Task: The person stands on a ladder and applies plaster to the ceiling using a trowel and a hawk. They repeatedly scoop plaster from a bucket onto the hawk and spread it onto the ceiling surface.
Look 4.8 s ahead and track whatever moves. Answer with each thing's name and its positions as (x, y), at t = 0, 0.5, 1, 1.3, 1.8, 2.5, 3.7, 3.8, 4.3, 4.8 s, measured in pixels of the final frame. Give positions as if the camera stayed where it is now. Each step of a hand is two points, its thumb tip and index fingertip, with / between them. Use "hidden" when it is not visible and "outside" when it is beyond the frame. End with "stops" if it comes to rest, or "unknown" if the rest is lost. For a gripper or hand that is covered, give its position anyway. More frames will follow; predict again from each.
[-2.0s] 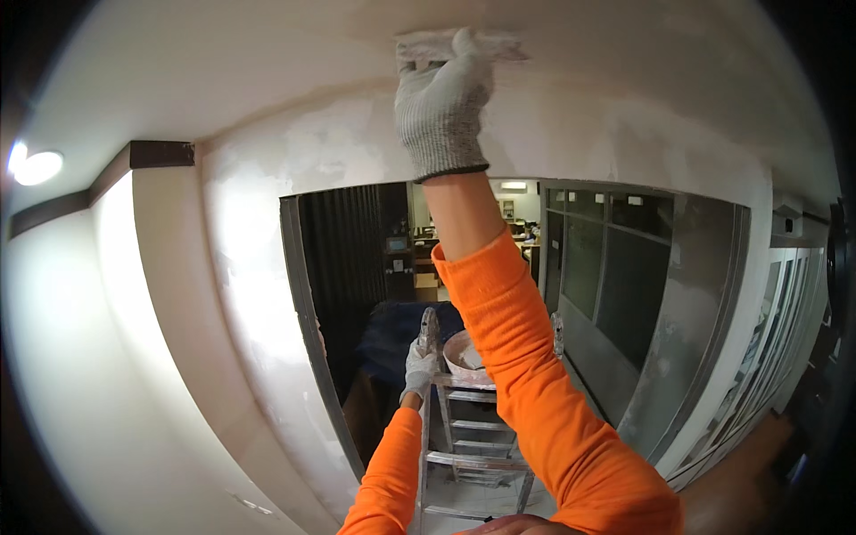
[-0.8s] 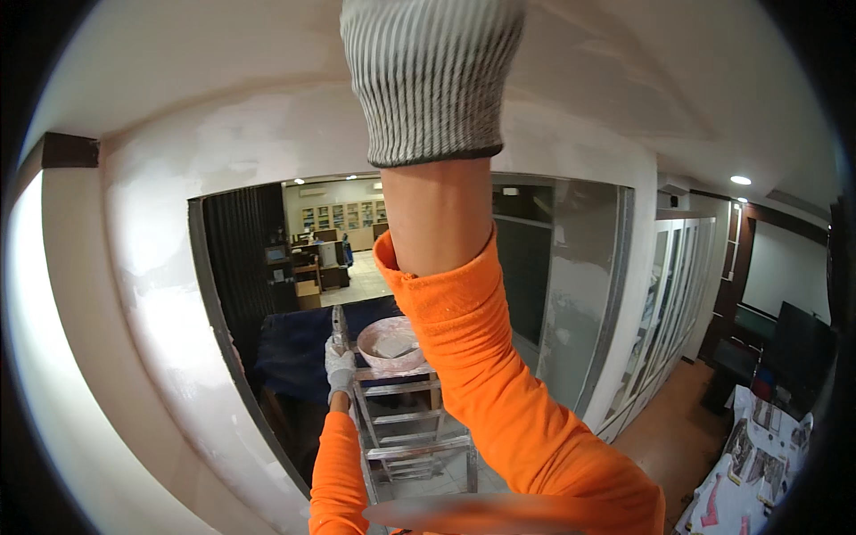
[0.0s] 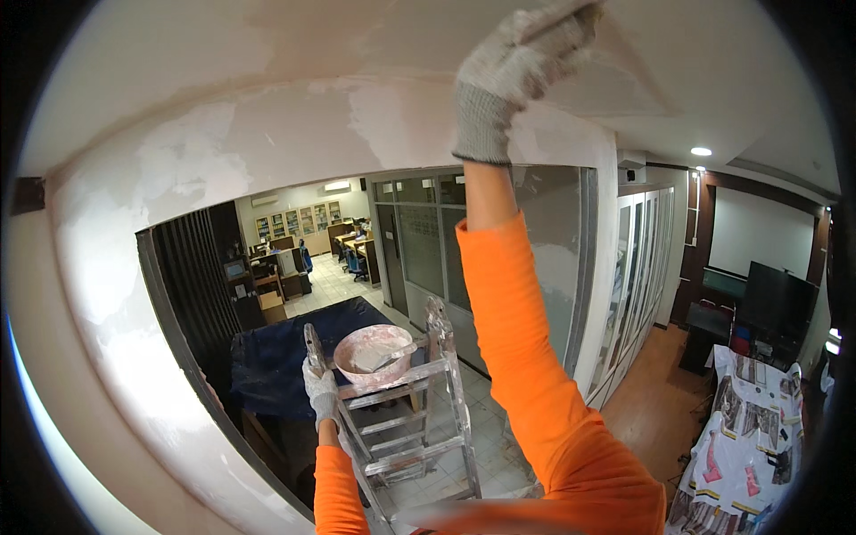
wide pink plaster scraper: (564, 19) (456, 53) (574, 23) (408, 1) (527, 33) (563, 25) (512, 43) (567, 63) (494, 36) (337, 16)
right hand: (523, 8)/(572, 12) (434, 62)/(477, 42) (561, 4)/outside (410, 1)/outside outside (526, 10)/(520, 9) (485, 52)/(497, 39) (548, 65)/(545, 63) outside (352, 28)/outside

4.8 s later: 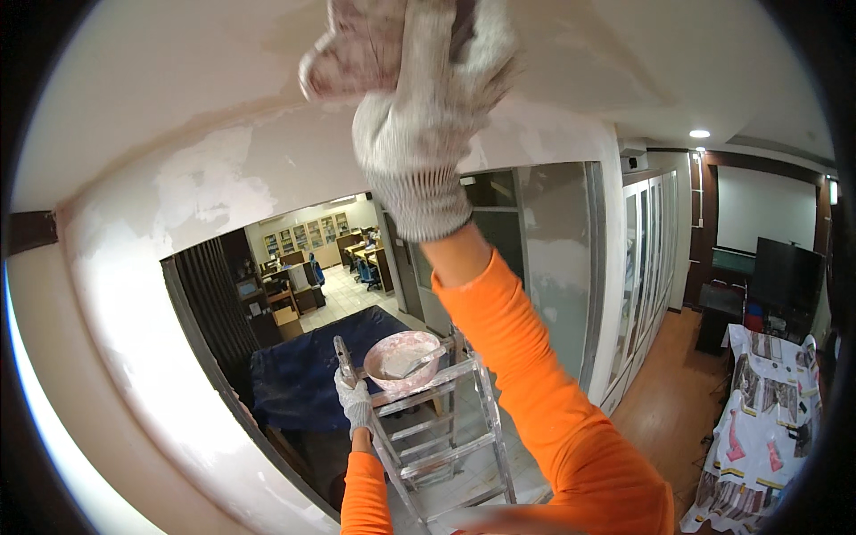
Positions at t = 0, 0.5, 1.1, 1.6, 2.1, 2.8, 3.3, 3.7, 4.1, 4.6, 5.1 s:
wide pink plaster scraper: (372, 47) (461, 76) (453, 174) (446, 249) (556, 363) (575, 387) (554, 382) (557, 375) (561, 368) (564, 365) (554, 368)
small metal putty knife: (416, 362) (416, 362) (416, 362) (416, 362) (416, 362) (416, 362) (405, 363) (370, 356) (492, 390) (543, 388) (536, 373)
left hand: (361, 385)/(343, 368) (361, 382)/(342, 365) (361, 384)/(343, 367) (359, 383)/(342, 368) (358, 390)/(342, 377) (404, 380)/(377, 362) (402, 354)/(399, 348) (389, 379)/(375, 368) (506, 409)/(508, 394) (529, 395)/(547, 403) (520, 380)/(536, 389)
right hand: (383, 57)/outside (423, 87)/(458, 52) (207, 62)/(255, 25) (474, 264)/(458, 248) (582, 369)/(573, 358) (594, 388)/(586, 383) (575, 383)/(566, 378) (580, 382)/(566, 375) (562, 392)/(564, 382) (541, 402)/(568, 380) (561, 388)/(549, 383)

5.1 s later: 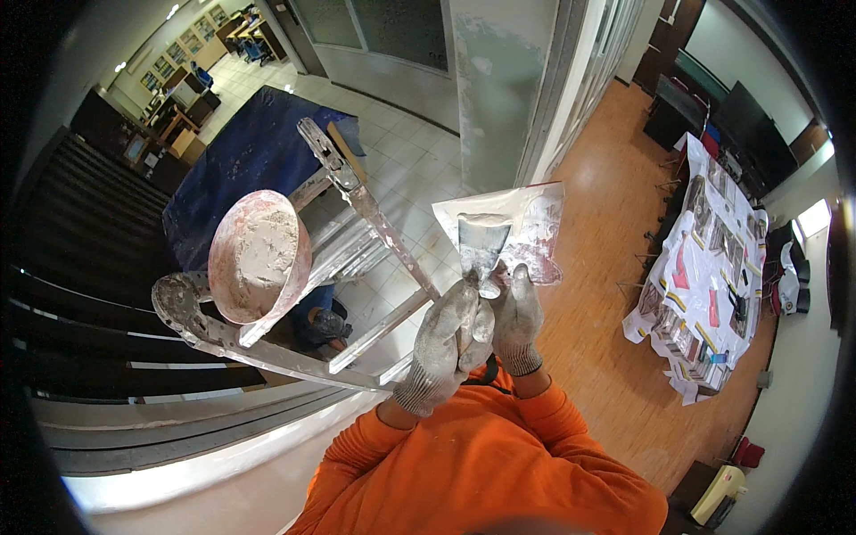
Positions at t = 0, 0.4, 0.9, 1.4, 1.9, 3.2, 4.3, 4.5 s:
wide pink plaster scraper: (511, 230) (499, 236) (496, 219) (491, 219) (479, 230) (513, 228) (495, 282) (508, 284)
small metal putty knife: (481, 251) (468, 243) (484, 266) (487, 258) (472, 240) (465, 256) (446, 268) (456, 273)
left hand: (454, 289)/(485, 296) (443, 282)/(466, 290) (456, 305)/(487, 314) (460, 295)/(491, 308) (447, 277)/(480, 285) (438, 292)/(471, 292) (424, 290)/(431, 260) (417, 293)/(432, 268)
right hand: (525, 276)/(502, 257) (485, 295)/(487, 263) (469, 283)/(474, 259) (497, 271)/(479, 252) (483, 275)/(467, 253) (508, 270)/(502, 272) (542, 300)/(517, 280) (546, 292)/(529, 279)

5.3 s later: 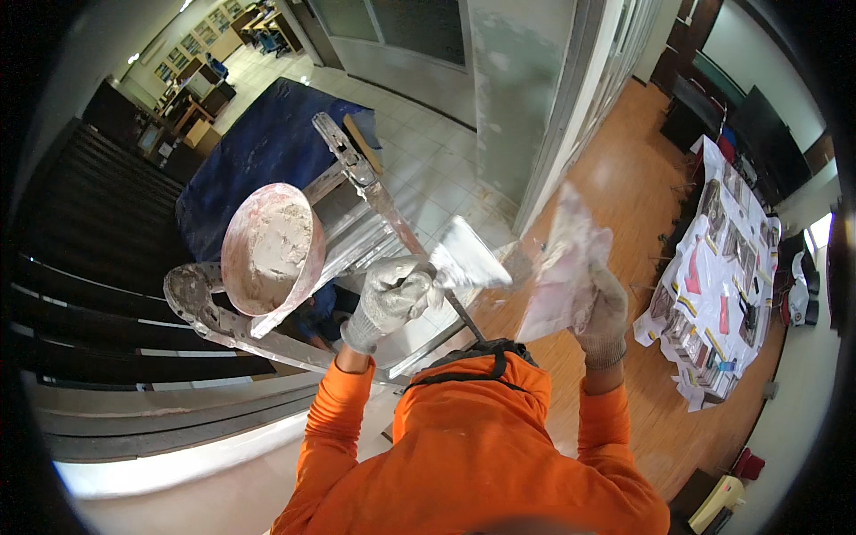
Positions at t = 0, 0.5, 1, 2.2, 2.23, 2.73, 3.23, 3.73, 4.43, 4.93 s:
wide pink plaster scraper: (566, 265) (515, 300) (578, 260) hidden hidden hidden hidden hidden hidden hidden
small metal putty knife: (459, 262) (469, 292) (268, 261) (264, 286) stops
left hand: (429, 283)/(436, 280) (440, 293)/(443, 294) (280, 279)/(270, 254) (179, 259)/(192, 260) (180, 260)/(193, 262) (181, 257)/(196, 268) (188, 247)/(200, 258) stops
right hand: (602, 276)/(582, 259) (546, 284)/(532, 270) (611, 261)/(596, 252) unknown

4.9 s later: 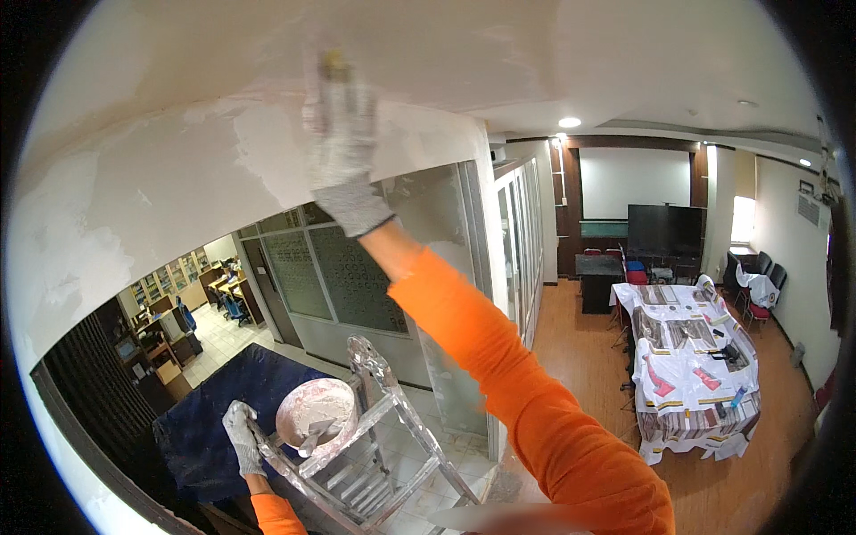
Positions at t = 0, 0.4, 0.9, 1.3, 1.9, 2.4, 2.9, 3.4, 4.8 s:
wide pink plaster scraper: (329, 70) (552, 47) (205, 27) outside (509, 64) outside (505, 39) outside (421, 48)
right hand: (315, 109)/(352, 57) (557, 33)/(539, 33) (217, 74)/(260, 7) outside (484, 53)/(492, 46) outside (425, 75)/(449, 42) outside (343, 115)/(385, 69)

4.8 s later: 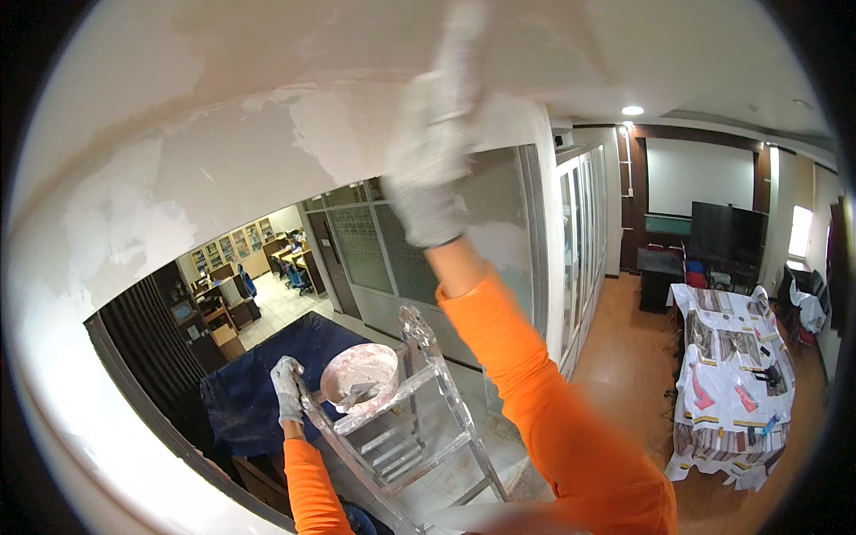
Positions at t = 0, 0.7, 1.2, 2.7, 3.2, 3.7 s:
wide pink plaster scraper: (463, 40) (144, 195) (546, 102) (641, 42) (676, 80) (411, 62)
left hand: (293, 359)/(301, 367) (297, 356)/(305, 361) (295, 359)/(302, 366) (303, 388)/(289, 361) (296, 375)/(288, 362) (283, 363)/(292, 376)
right hand: (397, 101)/(431, 60) (176, 218)/(157, 169) (563, 116)/(554, 101) (671, 56)/(643, 32) (648, 102)/(660, 82) (408, 70)/(429, 25)

